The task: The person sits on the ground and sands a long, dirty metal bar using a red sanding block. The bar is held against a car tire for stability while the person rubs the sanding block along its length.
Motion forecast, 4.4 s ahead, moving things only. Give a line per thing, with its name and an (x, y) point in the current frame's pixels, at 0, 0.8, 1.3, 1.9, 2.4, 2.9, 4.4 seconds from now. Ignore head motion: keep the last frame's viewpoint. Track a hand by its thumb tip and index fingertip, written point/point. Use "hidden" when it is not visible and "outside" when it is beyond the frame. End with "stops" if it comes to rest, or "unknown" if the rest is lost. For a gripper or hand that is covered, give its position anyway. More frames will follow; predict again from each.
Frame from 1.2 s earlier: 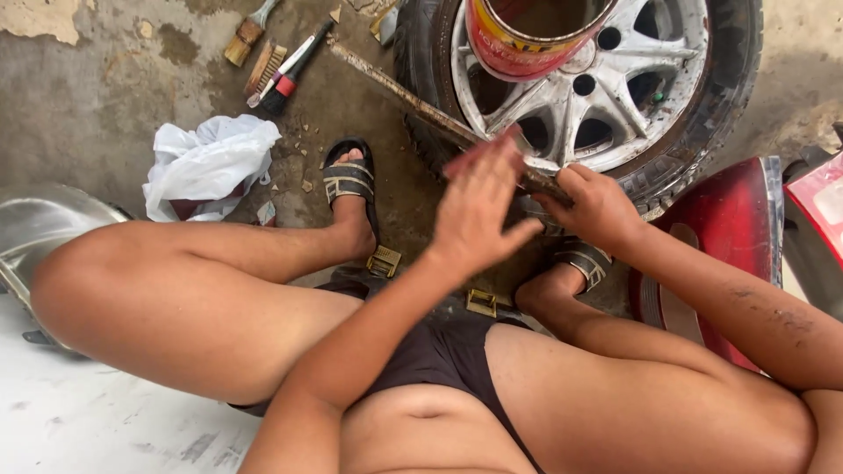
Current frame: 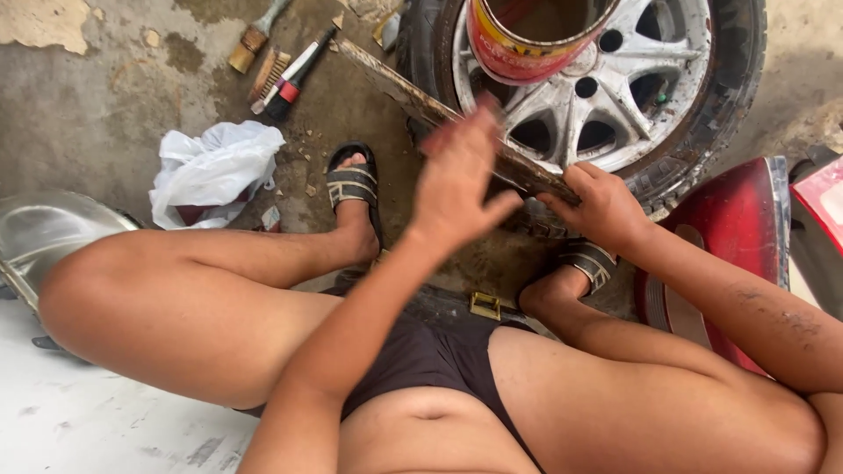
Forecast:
red sanding block: (462, 132) (448, 115) (437, 116) (525, 163) (461, 120) (450, 129) (440, 107)
left hand: (521, 196)/(490, 128) (515, 183)/(486, 116) (513, 180)/(476, 106) (553, 232)/(550, 163) (533, 201)/(497, 122) (500, 191)/(482, 130) (449, 172)/(462, 116)

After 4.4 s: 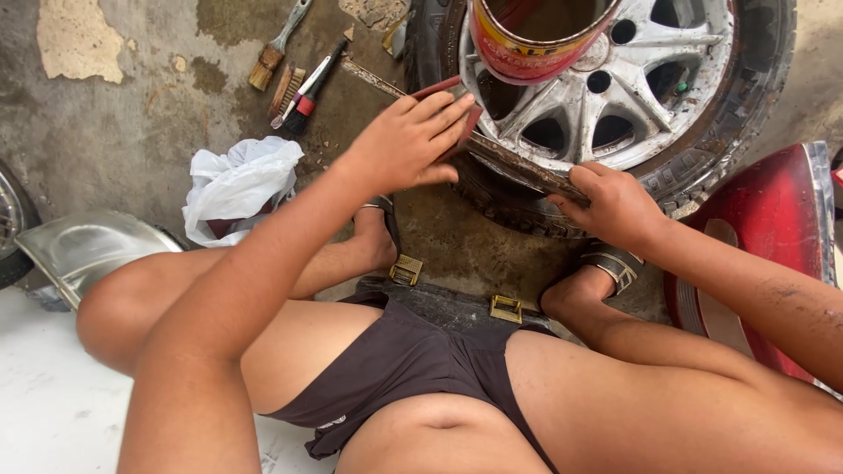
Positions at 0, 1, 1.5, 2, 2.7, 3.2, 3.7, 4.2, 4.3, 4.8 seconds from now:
red sanding block: (445, 111) (466, 134) (437, 123) (502, 169) (464, 148) (506, 173) (479, 161) (443, 138) (488, 168) (485, 123)
long dirty metal bar: (465, 136) (465, 132) (458, 128) (463, 137) (464, 137) (464, 136) (461, 140) (459, 135) (466, 138) (493, 119)
left hand: (457, 174)/(467, 118) (534, 194)/(501, 118) (518, 180)/(475, 112) (551, 227)/(534, 153) (538, 210)/(502, 133) (556, 234)/(530, 155) (538, 210)/(509, 139) (525, 194)/(480, 124) (551, 231)/(519, 153) (551, 172)/(515, 105)
right hand: (555, 200)/(592, 197) (559, 191)/(587, 189) (557, 194)/(582, 192) (555, 196)/(576, 193) (553, 196)/(572, 194) (555, 197)/(574, 192) (552, 199)/(575, 195) (553, 196)/(574, 197) (555, 197)/(577, 194) (582, 174)/(611, 177)

